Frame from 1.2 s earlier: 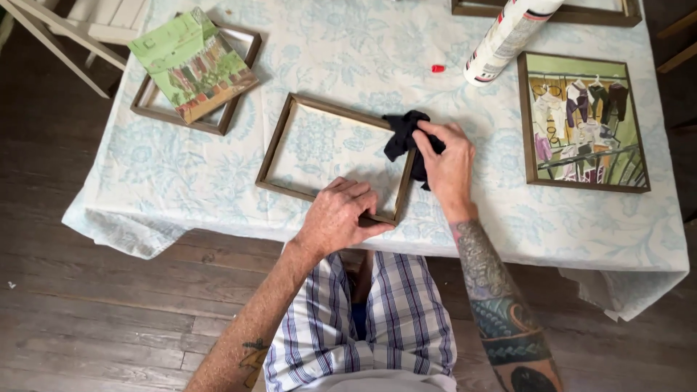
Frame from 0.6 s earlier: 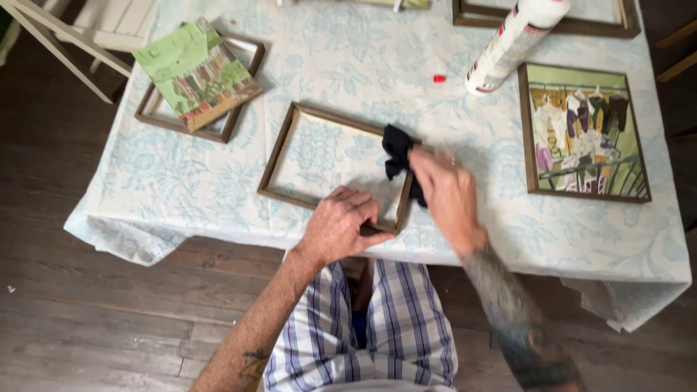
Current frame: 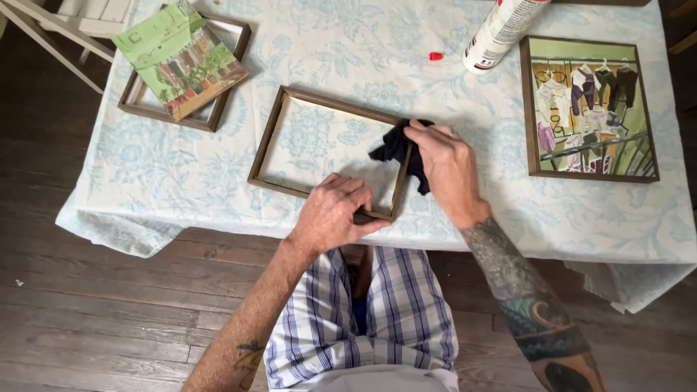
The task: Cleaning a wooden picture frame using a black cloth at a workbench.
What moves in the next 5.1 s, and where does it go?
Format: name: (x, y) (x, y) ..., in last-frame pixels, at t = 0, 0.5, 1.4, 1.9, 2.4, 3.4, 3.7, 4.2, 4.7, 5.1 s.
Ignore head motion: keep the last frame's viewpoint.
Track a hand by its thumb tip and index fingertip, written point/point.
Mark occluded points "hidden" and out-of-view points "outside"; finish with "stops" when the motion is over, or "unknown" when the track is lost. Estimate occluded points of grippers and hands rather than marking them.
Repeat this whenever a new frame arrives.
small empty wooden picture frame: (331, 152) (333, 154) (335, 156) (336, 156) (338, 153) (393, 183) (393, 184) (370, 171) (359, 156) (358, 147)
black cloth: (403, 149) (394, 217) (397, 223) (477, 222) (484, 183) (495, 187) stops
left hand: (387, 225)/(364, 212) (389, 224)/(363, 211) (380, 225)/(364, 208) (416, 177)/(418, 143) (421, 184)/(413, 142) (408, 262)/(420, 238) (400, 264)/(414, 239) (379, 241)/(393, 237) (327, 232)/(329, 217) (316, 133)/(299, 106)
right hand: (411, 151)/(400, 141) (388, 211)/(387, 209) (392, 223)/(390, 218) (506, 211)/(513, 203) (504, 174)/(511, 165) (434, 232)/(453, 212) (445, 229)/(451, 226) (424, 233)/(430, 213) (409, 225)/(412, 211) (399, 133)/(408, 102)

